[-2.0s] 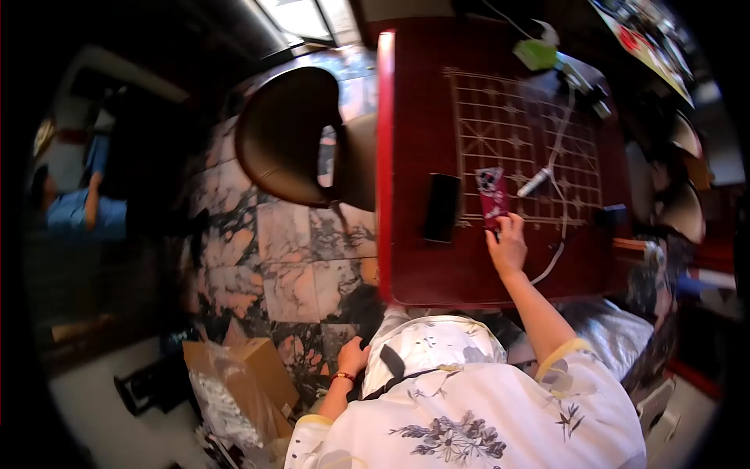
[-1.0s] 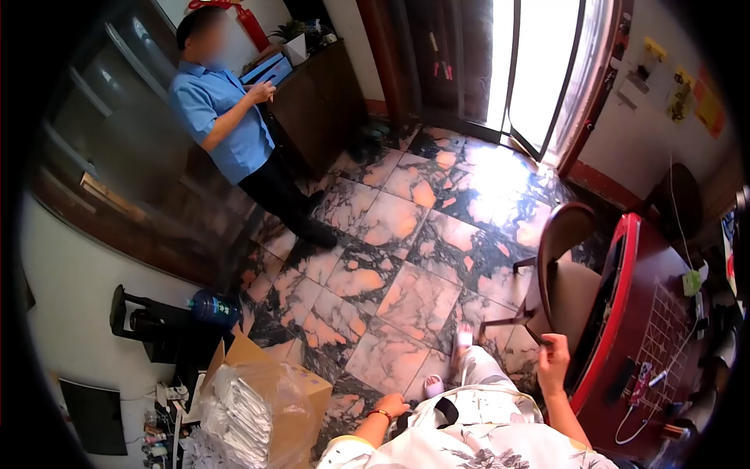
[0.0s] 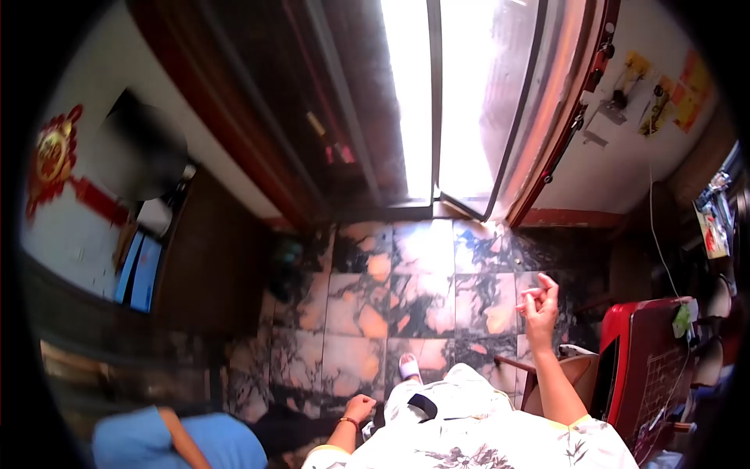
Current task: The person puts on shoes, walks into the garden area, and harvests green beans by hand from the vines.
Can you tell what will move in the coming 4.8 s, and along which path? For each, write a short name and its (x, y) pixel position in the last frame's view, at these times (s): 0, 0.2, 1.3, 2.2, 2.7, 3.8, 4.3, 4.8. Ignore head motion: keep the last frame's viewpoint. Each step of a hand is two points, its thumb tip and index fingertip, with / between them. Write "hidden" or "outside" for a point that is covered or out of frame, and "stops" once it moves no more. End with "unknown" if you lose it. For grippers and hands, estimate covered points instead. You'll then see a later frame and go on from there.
mesh door curtain panel: (483, 100) (483, 100) (525, 65) (480, 42) hidden hidden hidden hidden
mesh door curtain panel: (357, 106) (357, 106) (283, 122) hidden hidden hidden hidden hidden
left hand: (375, 401)/(373, 404) (366, 353)/(362, 354) (410, 89)/(409, 86) (424, 119)/(419, 122) (380, 87)/(380, 89) (443, 44)/(443, 46) (479, 34)/(478, 35) (508, 37)/(506, 38)
right hand: (529, 293)/(539, 276) (537, 235)/(540, 222) (483, 25)/(483, 24) outside (465, 5)/(464, 5) (502, 33)/(502, 34) (521, 37)/(519, 37) (554, 40)/(550, 40)

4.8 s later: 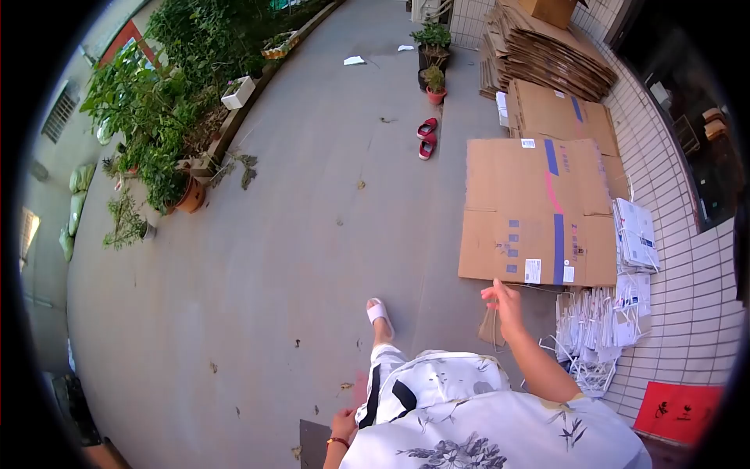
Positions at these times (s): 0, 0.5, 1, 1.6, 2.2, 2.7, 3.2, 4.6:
left hand: (356, 410)/(356, 411) (308, 251)/(310, 255) (338, 149)/(339, 154) (324, 99)/(323, 103) (318, 104)/(318, 107) (324, 95)/(323, 99) (335, 89)/(334, 93) (343, 95)/(342, 98)
right hand: (497, 280)/(487, 294) (459, 239)/(453, 247) (468, 139)/(464, 144) (431, 123)/(426, 125) (420, 106)/(416, 108) (422, 116)/(418, 119) (422, 109)/(418, 112) (413, 169)/(409, 171)

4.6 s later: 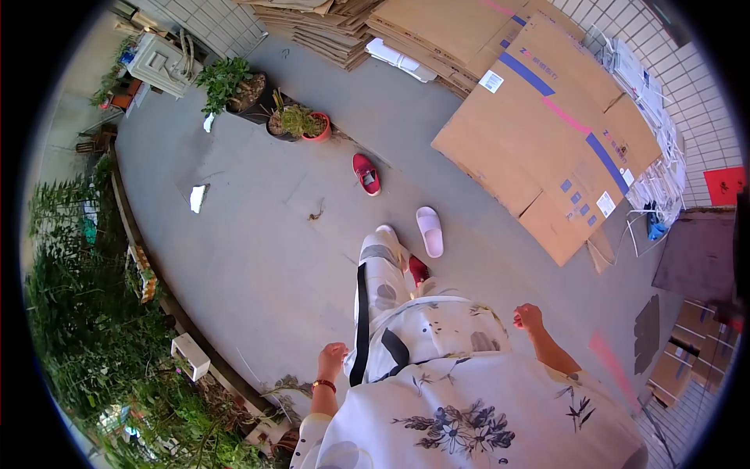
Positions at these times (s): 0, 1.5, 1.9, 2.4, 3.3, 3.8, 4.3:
left hand: (343, 346)/(345, 346) (323, 341)/(323, 337) (292, 311)/(293, 313) (265, 283)/(268, 289) (300, 235)/(294, 239) (294, 222)/(286, 225) (298, 222)/(288, 225)
right hand: (518, 308)/(515, 313) (468, 266)/(468, 268) (410, 236)/(412, 240) (364, 164)/(368, 165) (392, 152)/(393, 152) (390, 150)/(390, 145) (389, 163)/(390, 167)

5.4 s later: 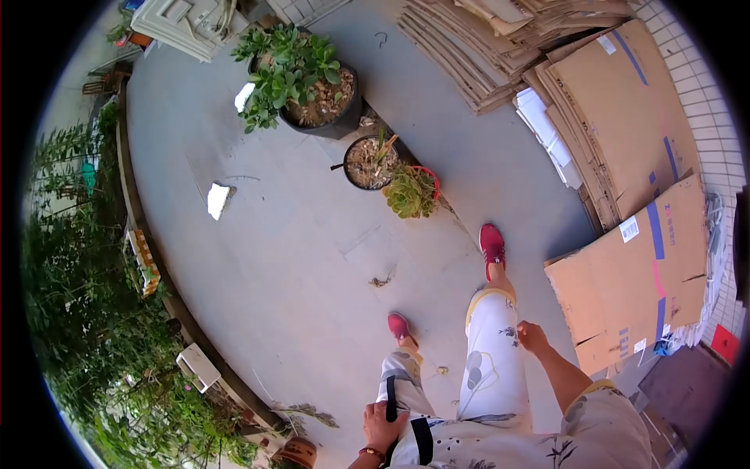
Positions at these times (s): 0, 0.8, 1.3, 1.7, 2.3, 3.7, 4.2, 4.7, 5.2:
left hand: (406, 414)/(386, 405) (360, 449)/(360, 443) (470, 393)/(464, 398) (486, 302)/(480, 299) (498, 265)/(496, 256) (380, 372)/(376, 375) unknown
right hand: (518, 332)/(519, 331) (463, 417)/(459, 416) (475, 434)/(472, 434) (469, 411)/(479, 406) (472, 392)/(479, 386) (479, 412)/(474, 411) unknown

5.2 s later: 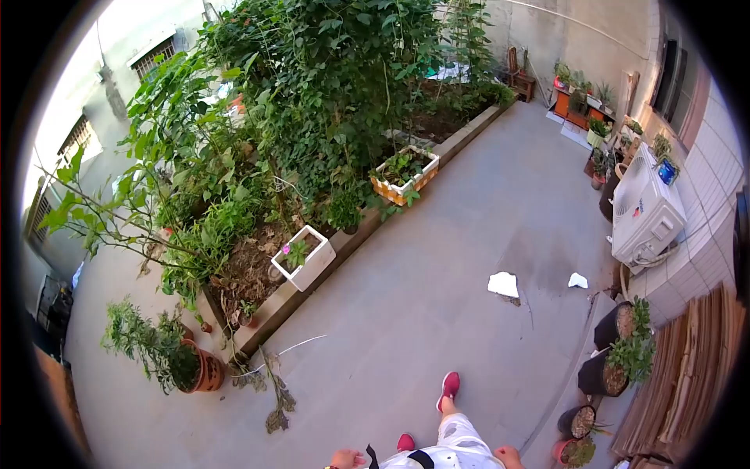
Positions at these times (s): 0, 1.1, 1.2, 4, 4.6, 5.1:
bunch of long green beans: hidden hidden hidden (406, 22) (378, 22) (372, 83)
left hand: (358, 451)/(361, 454) (380, 257)/(383, 261) (385, 238)/(387, 243) (380, 124)/(381, 128) (379, 75)/(372, 73) (377, 81)/(380, 81)
right hand: (493, 450)/(495, 450) (505, 220)/(504, 223) (501, 188)/(499, 191) outside (382, 30)/(380, 29) (370, 60)/(369, 63)

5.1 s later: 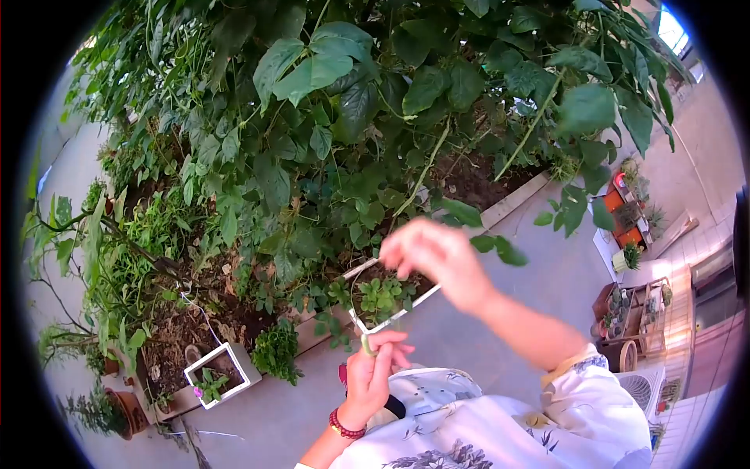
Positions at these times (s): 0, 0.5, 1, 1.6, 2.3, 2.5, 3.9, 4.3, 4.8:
bunch of long green beans: (368, 345) (346, 339) (429, 239) (467, 228) (494, 202) (440, 273) (377, 353) (371, 350) (334, 299)
left hand: (390, 346)/(401, 337) (358, 340)/(376, 341) (442, 231)/(449, 226) (495, 180)/(502, 184) (491, 183)/(497, 189) (495, 182)/(502, 191) (377, 344)/(383, 343) (369, 342)/(376, 340) (339, 294)/(347, 292)
right hand: (406, 247)/(394, 251) (445, 128)/(441, 130) (489, 161)/(477, 167) (499, 176)/(488, 176) (500, 169)/(486, 168) (503, 170)/(492, 170) (368, 266)/(371, 268) (362, 265)/(365, 268) (362, 264)/(365, 265)

